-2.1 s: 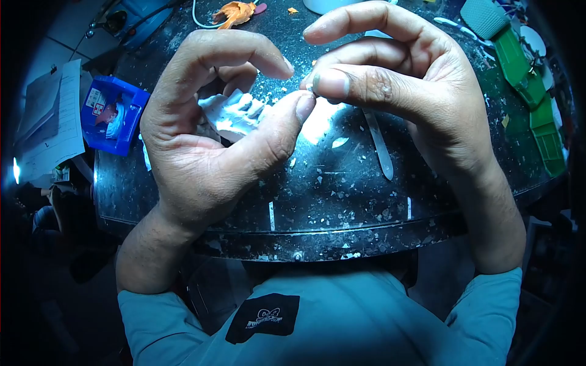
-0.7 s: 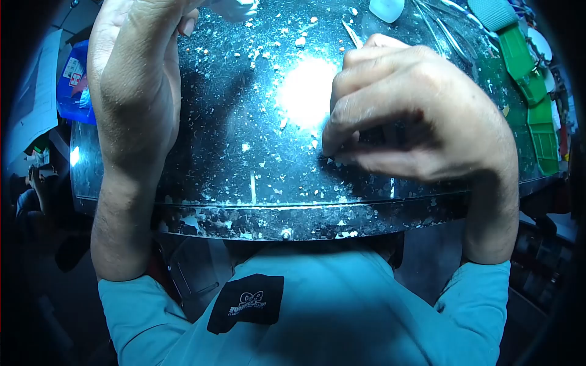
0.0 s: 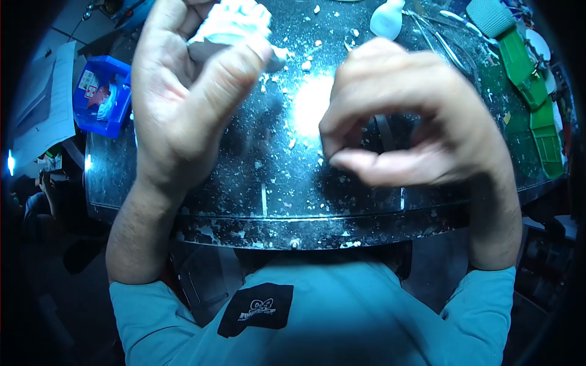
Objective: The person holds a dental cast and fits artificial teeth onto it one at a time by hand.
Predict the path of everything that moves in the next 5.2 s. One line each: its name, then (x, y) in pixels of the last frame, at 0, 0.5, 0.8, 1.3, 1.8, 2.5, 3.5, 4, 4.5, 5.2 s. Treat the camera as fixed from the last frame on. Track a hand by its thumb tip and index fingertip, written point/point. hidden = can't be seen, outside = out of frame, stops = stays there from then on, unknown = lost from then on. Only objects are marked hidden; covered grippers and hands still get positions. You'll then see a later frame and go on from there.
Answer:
pale blue plaster dental arch cast: (233, 30) (274, 74) (283, 76) (276, 73) (270, 70) (266, 66) (266, 67) (261, 61) stops
tiny plaster tooth fragment: hidden (329, 58) (324, 70) (320, 69) (358, 35) (343, 22) (315, 55) (311, 52) (304, 52) (301, 55)
left hand: (241, 55)/outside (280, 119)/(270, 0) (306, 161)/outside unknown
right hand: (353, 163)/(348, 145) (357, 84)/(351, 50) (353, 89)/(342, 56) (365, 90)/(342, 54) (383, 62)/(373, 23) (382, 35)/(346, 1) (361, 62)/(318, 39) (350, 60)/(324, 34) (339, 59)/(315, 40) (333, 70)/(317, 40)

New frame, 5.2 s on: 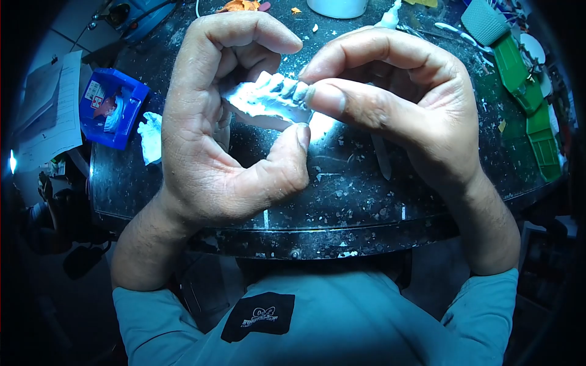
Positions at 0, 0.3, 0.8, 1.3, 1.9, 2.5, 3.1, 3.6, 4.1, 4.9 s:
pale blue plaster dental arch cast: (269, 100) (267, 98) (180, 33) (163, 30) (169, 25) (136, 58) (164, 40) (205, 38) (256, 67) (240, 59)
small white model tooth: hidden hidden (309, 88) (309, 88) (309, 88) (309, 88) (309, 88) (310, 73) (320, 61) (345, 33)
left hand: (305, 167)/(299, 12) (296, 174)/(296, 17) (145, 59)/outside (121, 54)/(150, 25) (99, 61)/(143, 15) (110, 53)/(133, 12) (145, 28)/(197, 10) (163, 22)/(251, 8) (228, 90)/(289, 45) (184, 42)/(279, 30)
right hand: (335, 105)/(321, 73) (338, 101)/(325, 64) (367, 42)/(346, 29) (417, 4)/(402, 23) (382, 20)/(368, 14) (441, 0)/(438, 12) (348, 65)/(342, 49) (322, 77)/(324, 66) (369, 28)/(353, 8) (363, 50)/(357, 21)

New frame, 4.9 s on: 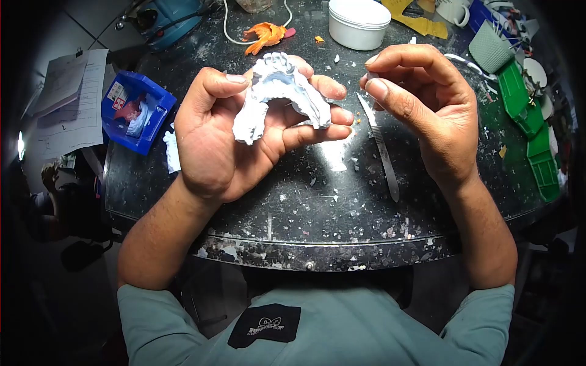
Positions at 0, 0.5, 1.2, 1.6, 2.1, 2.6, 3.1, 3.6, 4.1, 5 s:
pale blue plaster dental arch cast: (279, 90) (280, 90) (269, 91) (275, 92) (285, 93) (313, 103) (316, 111) (316, 107) (314, 114) (322, 126)
small white model tooth: (368, 77) (365, 75) (368, 78) (365, 81) (363, 79) (349, 95) (345, 102) (355, 96) (350, 100) (346, 105)
left hand: (233, 68)/(312, 66) (226, 67)/(308, 62) (229, 52)/(301, 65) (224, 65)/(300, 64) (248, 89)/(316, 70) (312, 93)/(338, 74) (291, 106)/(334, 76) (291, 90)/(344, 96) (278, 97)/(341, 102) (286, 129)/(330, 102)
right hand: (380, 91)/(377, 65) (381, 90)/(368, 67) (378, 89)/(369, 70) (373, 101)/(369, 70) (379, 96)/(366, 70) (363, 111)/(360, 89) (360, 118)/(357, 93) (363, 116)/(364, 89) (359, 121)/(357, 90) (359, 123)/(352, 95)

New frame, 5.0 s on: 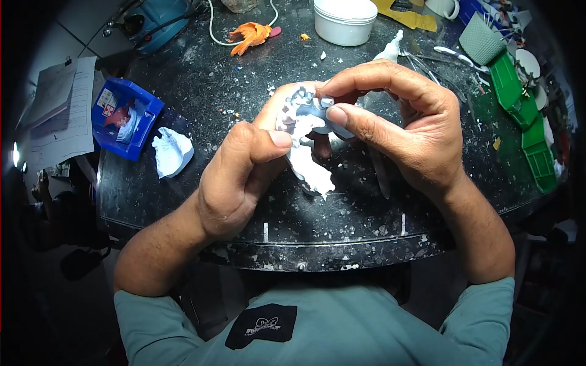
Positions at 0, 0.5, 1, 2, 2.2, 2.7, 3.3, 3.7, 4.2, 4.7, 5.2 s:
left hand: (265, 130)/(314, 100) (266, 136)/(311, 104) (266, 136)/(313, 109) (266, 136)/(306, 108) (269, 137)/(309, 112) (278, 136)/(308, 117) (287, 135)/(310, 120) (270, 131)/(307, 108) (277, 131)/(319, 88) (274, 131)/(322, 87) (272, 133)/(325, 88)
right hand: (342, 120)/(333, 91) (342, 115)/(330, 88) (341, 117)/(330, 88) (343, 122)/(330, 93) (342, 116)/(336, 67) (341, 121)/(336, 91) (342, 113)/(340, 90) (337, 125)/(335, 94) stops

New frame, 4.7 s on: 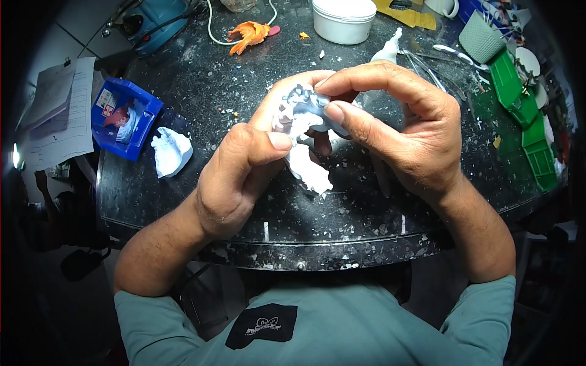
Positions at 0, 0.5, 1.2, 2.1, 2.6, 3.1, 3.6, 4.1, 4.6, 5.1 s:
left hand: (272, 129)/(321, 85) (271, 131)/(324, 87) (271, 133)/(319, 94) (270, 131)/(321, 95) (272, 138)/(314, 112) (265, 136)/(318, 103) (268, 151)/(308, 101) (272, 169)/(296, 153) (277, 169)/(299, 148) (276, 171)/(302, 153)
right hand: (338, 121)/(332, 92) (339, 119)/(332, 92) (336, 123)/(327, 95) (347, 120)/(343, 96) (342, 125)/(345, 93) (340, 119)/(348, 76) (340, 117)/(345, 78) (340, 119)/(347, 75) (344, 122)/(348, 75) (348, 112)/(354, 78)

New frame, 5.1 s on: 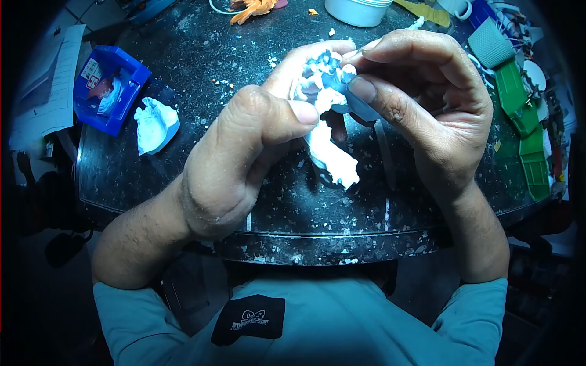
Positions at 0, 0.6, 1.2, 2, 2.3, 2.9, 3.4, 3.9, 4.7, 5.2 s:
pale blue plaster dental arch cast: (325, 101) (326, 101) (328, 103) (329, 103) (324, 100) (327, 104) (325, 102) (313, 102) (306, 185) (302, 105)
small white model tooth: (349, 72) (350, 73) (351, 73) (348, 74) (347, 73) (350, 74) (351, 74) (348, 76) (350, 184) hidden
left hand: (287, 151)/(327, 130) (286, 150)/(324, 129) (291, 141)/(332, 116) (287, 141)/(335, 119) (275, 142)/(319, 126) (302, 117)/(359, 54) (302, 136)/(366, 54) (347, 134)/(346, 56) (359, 235)/(404, 41) (400, 153)/(369, 51)
right hand: (370, 92)/(384, 54) (370, 93)/(382, 51) (372, 95)/(388, 54) (369, 94)/(383, 54) (368, 93)/(376, 44) (367, 97)/(382, 43) (370, 100)/(376, 46) (363, 100)/(363, 63) (358, 164)/(411, 90) (357, 161)/(408, 82)

